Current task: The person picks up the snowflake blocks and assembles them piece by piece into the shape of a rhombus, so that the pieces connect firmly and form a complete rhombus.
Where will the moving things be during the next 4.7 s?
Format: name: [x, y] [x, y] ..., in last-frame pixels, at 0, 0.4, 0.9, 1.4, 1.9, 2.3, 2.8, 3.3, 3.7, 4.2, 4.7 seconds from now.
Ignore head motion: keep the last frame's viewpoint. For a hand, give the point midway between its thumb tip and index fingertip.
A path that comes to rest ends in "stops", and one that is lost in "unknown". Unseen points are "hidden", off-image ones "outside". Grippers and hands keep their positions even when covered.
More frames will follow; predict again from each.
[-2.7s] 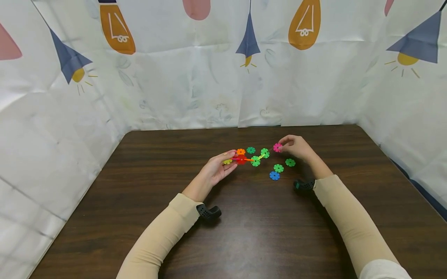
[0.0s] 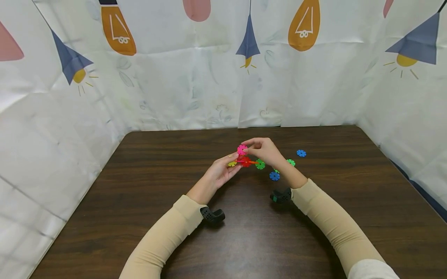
multicolored snowflake block assembly: [249, 162] [249, 162] [250, 164] [248, 165] [246, 164] [241, 161] [240, 160] [242, 161] [243, 162] stops
pink snowflake block: [242, 150] [242, 149] [242, 152] [239, 156] [236, 155] [231, 153] [229, 153] [230, 154] [232, 155] stops
left hand: [232, 154] [233, 154] [234, 156] [233, 153] [229, 154] [223, 152] [220, 151] [222, 153] [223, 154] stops
right hand: [237, 148] [237, 148] [237, 150] [233, 153] [236, 152] [247, 152] [266, 160] [271, 167] [272, 169] [273, 168] [272, 162]

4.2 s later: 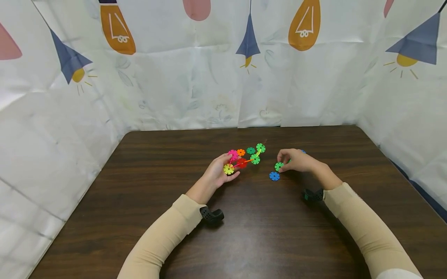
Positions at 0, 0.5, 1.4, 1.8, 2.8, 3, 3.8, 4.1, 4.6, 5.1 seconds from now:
multicolored snowflake block assembly: [244, 163] [245, 163] [249, 163] [250, 163] [248, 168] [247, 168] [247, 172] [248, 170] [249, 168] [247, 162]
pink snowflake block: [233, 155] [235, 154] [238, 155] [239, 155] [241, 158] [241, 159] [242, 163] [243, 163] [241, 164] [238, 162]
light green snowflake block: [279, 167] [278, 162] [255, 143] [249, 145] [247, 149] [246, 151] [247, 156] [247, 155] [243, 154] [237, 151]
left hand: [224, 154] [226, 153] [231, 154] [233, 154] [234, 157] [234, 158] [234, 162] [236, 159] [235, 156] [231, 154]
right hand: [273, 168] [272, 162] [250, 142] [242, 144] [243, 149] [243, 151] [244, 158] [243, 155] [251, 146] [266, 151]

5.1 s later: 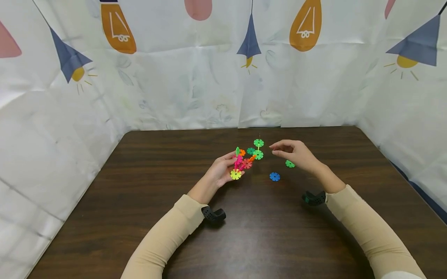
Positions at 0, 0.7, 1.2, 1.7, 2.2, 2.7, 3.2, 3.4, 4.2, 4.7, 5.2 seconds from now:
blue snowflake block: [275, 177] [273, 177] [275, 175] [275, 171] [269, 151] [255, 146] [245, 146] [245, 146] [243, 148] stops
right hand: [267, 151] [267, 177] [268, 177] [269, 170] [263, 150] [248, 143] [239, 143] stops

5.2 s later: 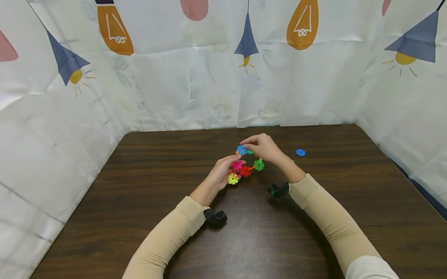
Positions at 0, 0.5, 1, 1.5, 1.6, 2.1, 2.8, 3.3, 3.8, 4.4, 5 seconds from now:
multicolored snowflake block assembly: [247, 170] [246, 170] [237, 167] [231, 164] [231, 164] [233, 166] [234, 167] [236, 168] [239, 169] [240, 170] [240, 172]
pink snowflake block: [237, 166] [237, 165] [226, 162] [220, 161] [219, 161] [222, 163] [223, 164] [225, 164] [228, 164] stops
blue snowflake block: [242, 150] [241, 150] [228, 147] [220, 146] [220, 146] [223, 147] [225, 148] [227, 149] [230, 149] [233, 150] [234, 151]
dark green snowflake block: [250, 152] [250, 152] [250, 152] [250, 152] [250, 152] [251, 150] [257, 146] [265, 134] [248, 136] [241, 143] [240, 145]
left hand: [235, 157] [234, 156] [222, 153] [216, 151] [216, 151] [216, 150] [219, 150] [222, 151] [222, 151] [224, 152] [228, 153]
right hand: [236, 146] [235, 146] [243, 135] [249, 141] [247, 145] [245, 150] [253, 145] [262, 133] [244, 135] [236, 142] [237, 146]

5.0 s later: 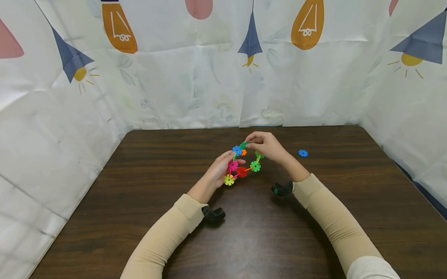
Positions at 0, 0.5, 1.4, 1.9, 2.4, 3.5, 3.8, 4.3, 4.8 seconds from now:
multicolored snowflake block assembly: [242, 172] [240, 174] [244, 175] [238, 170] [231, 164] [230, 164] [231, 165] [237, 168] [240, 170]
pink snowflake block: [233, 166] [232, 167] [233, 169] [226, 167] [220, 163] [218, 164] [220, 165] [225, 167] [228, 168]
light green snowflake block: [235, 158] [234, 160] [233, 161] [226, 159] [217, 155] [217, 157] [219, 158] [223, 160] [227, 162]
blue snowflake block: [237, 150] [237, 153] [233, 153] [225, 152] [215, 148] [217, 150] [219, 152] [225, 153] [228, 154]
dark green snowflake block: [243, 145] [244, 148] [240, 147] [229, 145] [218, 142] [218, 143] [221, 145] [226, 147] [231, 148]
orange snowflake block: [244, 153] [244, 153] [244, 153] [244, 153] [244, 153] [244, 151] [251, 145] [257, 135] [249, 138]
left hand: [230, 153] [232, 154] [231, 156] [223, 151] [211, 147] [211, 146] [214, 147] [219, 149] [223, 150]
right hand: [240, 145] [242, 149] [235, 146] [240, 136] [244, 139] [239, 151] [245, 144] [252, 134] [244, 136]

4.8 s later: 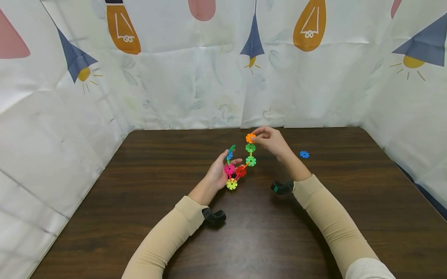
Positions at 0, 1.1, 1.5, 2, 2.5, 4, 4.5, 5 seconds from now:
orange snowflake block: [251, 138] [243, 144] [245, 144] [243, 147] [243, 146] [245, 150] stops
left hand: [224, 151] [229, 151] [229, 151] [229, 152] [233, 154] [234, 155] stops
right hand: [246, 137] [238, 142] [239, 141] [237, 143] [237, 143] [239, 147] stops

